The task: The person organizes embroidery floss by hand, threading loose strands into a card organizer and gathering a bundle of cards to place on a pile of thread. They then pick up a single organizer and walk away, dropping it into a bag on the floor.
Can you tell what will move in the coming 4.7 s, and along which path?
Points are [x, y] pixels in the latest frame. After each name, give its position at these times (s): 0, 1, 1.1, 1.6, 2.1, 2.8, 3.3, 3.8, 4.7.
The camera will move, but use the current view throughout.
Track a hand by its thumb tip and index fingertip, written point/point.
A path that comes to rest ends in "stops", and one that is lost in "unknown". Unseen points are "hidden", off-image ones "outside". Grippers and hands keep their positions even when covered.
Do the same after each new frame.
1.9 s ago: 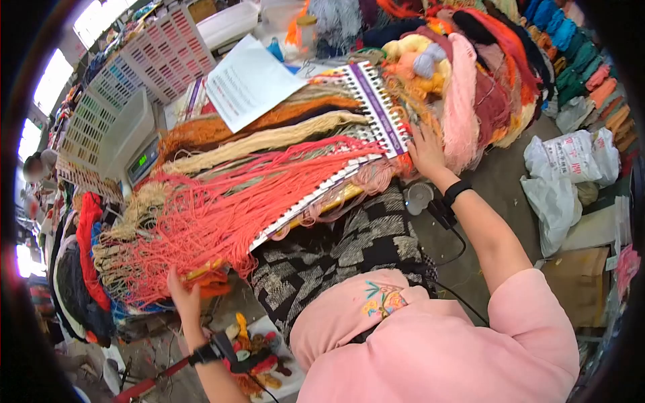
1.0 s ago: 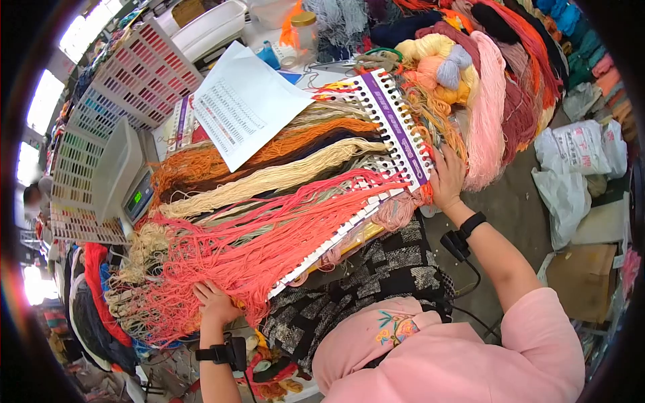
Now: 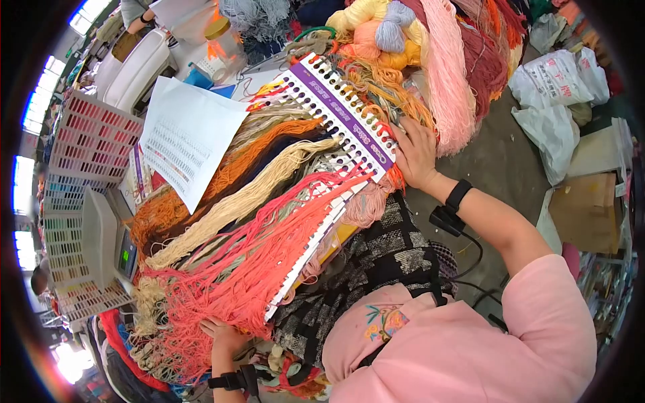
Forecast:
printed white paper sheet: [186, 138] [186, 138] [186, 138] [186, 138] [186, 138] [194, 145] [198, 146] [199, 151] [184, 110]
left hand: [255, 337]/[208, 316] [254, 336]/[226, 326] [254, 336]/[227, 328] [256, 334]/[229, 322] [251, 338]/[210, 319] stops
right hand: [400, 150]/[396, 125] [396, 151]/[393, 125] [395, 151]/[392, 125] [396, 151]/[392, 125] [361, 64]/[349, 53] [220, 116]/[228, 109] [211, 109]/[223, 100] [210, 127]/[214, 122] [211, 82]/[201, 66]

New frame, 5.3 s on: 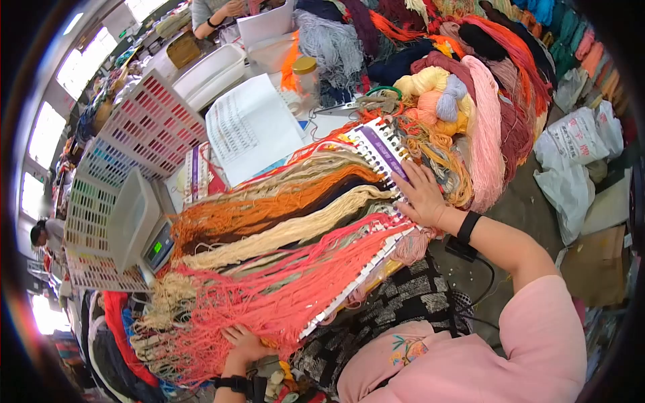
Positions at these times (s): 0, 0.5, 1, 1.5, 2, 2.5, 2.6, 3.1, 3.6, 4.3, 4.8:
green-handled scissors: [360, 105] [360, 105] [360, 105] [361, 99] [358, 106] [343, 102] stops
bundle of floss organizer cards: [388, 161] [388, 161] [388, 161] [388, 161] [388, 161] [388, 161] [388, 161] [379, 131] [466, 35] [427, 61] [379, 101]
left hand: [281, 351]/[239, 326] [275, 343]/[239, 322] [271, 346]/[244, 337] [285, 262]/[246, 266] [338, 227]/[332, 238] [331, 218]/[329, 232] [333, 218]/[332, 232] [347, 247]/[341, 241] [404, 161]/[395, 155] [360, 260]/[361, 260] [405, 232]/[395, 235]
right hand: [401, 203]/[398, 174] [400, 205]/[394, 175] [400, 204]/[393, 177] [391, 90]/[385, 86] [382, 99]/[371, 93] [367, 91]/[357, 84] [378, 98]/[368, 92] [387, 189]/[398, 150] [477, 93]/[463, 97] [445, 107]/[433, 98] [409, 161]/[396, 134]

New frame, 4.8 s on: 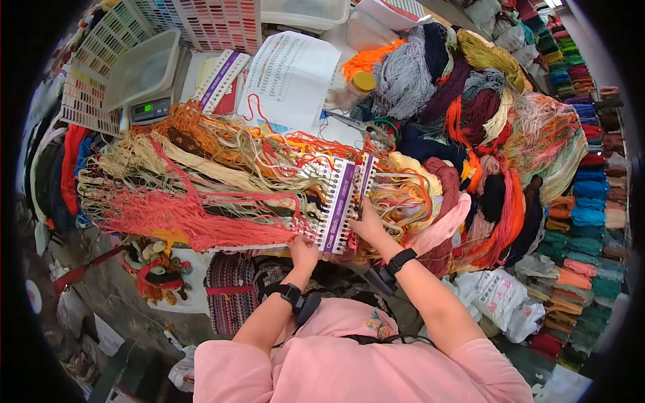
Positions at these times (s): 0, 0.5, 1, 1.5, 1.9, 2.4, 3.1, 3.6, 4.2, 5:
bundle of floss organizer cards: [365, 191] [362, 196] [373, 205] [530, 228] [369, 202] [350, 199] [377, 213] [526, 231] [357, 198] [341, 203]
left hand: [313, 245]/[307, 240] [348, 248]/[346, 242] [335, 269]/[342, 262] [151, 179]/[154, 183] [308, 247]/[309, 246] [325, 248]/[325, 244] [339, 251]/[344, 242] [176, 184]/[174, 177] [301, 259]/[306, 247] [334, 258]/[332, 256]
right hand: [352, 219]/[365, 194] [348, 222]/[363, 200] [371, 218]/[375, 214] [529, 243]/[529, 236] [357, 203]/[364, 196] [342, 209]/[353, 201] [378, 238]/[381, 228] [526, 240]/[530, 228] [361, 208]/[365, 190] [339, 217]/[349, 204]

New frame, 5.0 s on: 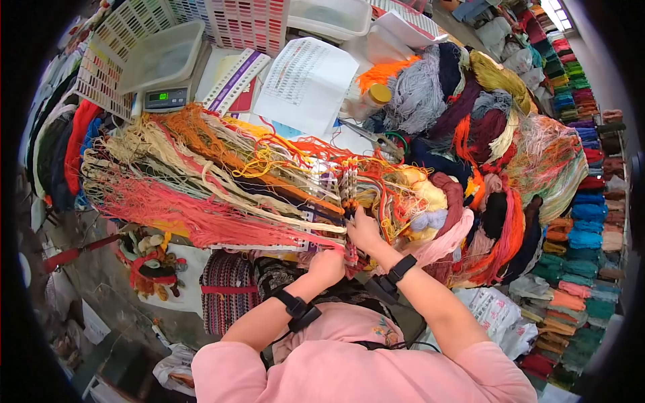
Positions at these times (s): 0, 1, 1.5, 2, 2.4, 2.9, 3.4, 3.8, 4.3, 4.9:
bundle of floss organizer cards: [350, 210] [334, 208] [333, 207] [333, 207] [337, 212] [474, 238] [439, 209] [335, 210] [318, 207] [467, 230]
left hand: [340, 264]/[337, 262] [299, 163]/[304, 167] [323, 180]/[321, 188] [280, 178]/[278, 183] [215, 241]/[217, 240] [259, 167]/[255, 156] [196, 258]/[199, 261] [275, 261]/[273, 257] [313, 259]/[310, 250] [272, 151]/[265, 132]
right hand: [347, 223]/[358, 211] [324, 236]/[340, 215] [320, 235]/[336, 219] [326, 235]/[337, 218] [333, 230]/[345, 218] [475, 254]/[471, 243] [442, 225]/[442, 213] [333, 224]/[341, 214] [312, 220]/[322, 212] [465, 250]/[465, 236]

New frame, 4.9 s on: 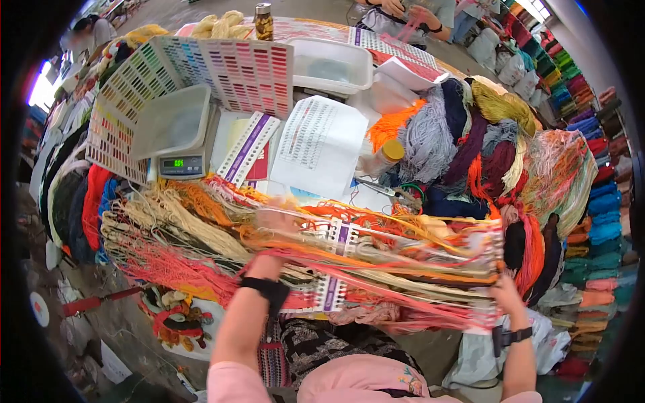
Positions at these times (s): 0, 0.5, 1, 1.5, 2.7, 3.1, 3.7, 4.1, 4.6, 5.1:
bundle of floss organizer cards: [489, 272] [463, 252] [373, 262] [361, 258] [369, 268] [371, 267] [384, 269] [528, 272] [386, 259] [365, 264]
left hand: [295, 223]/[287, 206] [245, 310]/[247, 310] [314, 317]/[313, 309] [353, 317]/[359, 301] [300, 301]/[304, 300] [322, 299]/[321, 293] [349, 293]/[351, 283] [181, 262]/[184, 262] [283, 299]/[284, 296] [356, 317]/[358, 309]
right hand: [488, 291]/[487, 277] [466, 268]/[470, 251] [379, 272]/[390, 257] [357, 277]/[374, 261] [380, 276]/[386, 261] [374, 278]/[384, 265] [383, 282]/[393, 266] [531, 276]/[533, 263] [393, 266]/[401, 250] [361, 275]/[375, 262]

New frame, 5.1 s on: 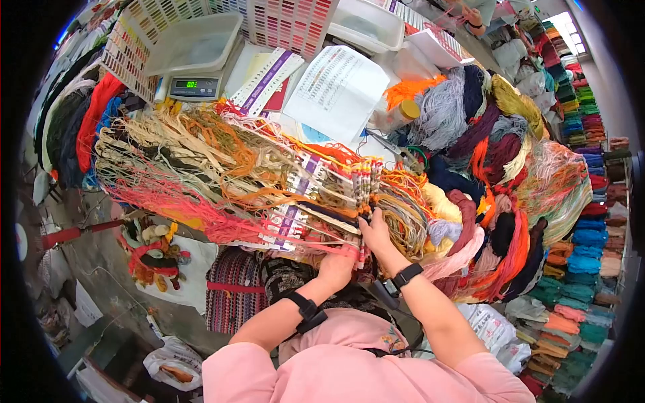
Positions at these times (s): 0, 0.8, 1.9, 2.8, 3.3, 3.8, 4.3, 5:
bundle of floss organizer cards: [365, 210] [514, 249] [342, 186] [340, 178] [506, 236] [333, 185] [333, 186] [422, 200]
left hand: [347, 263]/[350, 254] [168, 158]/[177, 160] [212, 197]/[213, 192] [298, 205]/[298, 199] [135, 134]/[139, 140] [258, 227]/[259, 229] [299, 236]/[309, 221] [261, 162]/[257, 157]
right hand: [359, 219]/[374, 211] [519, 255]/[522, 241] [349, 195]/[357, 180] [340, 193]/[354, 180] [510, 245]/[512, 231] [335, 195]/[350, 181] [329, 192]/[347, 185] [421, 215]/[425, 197]

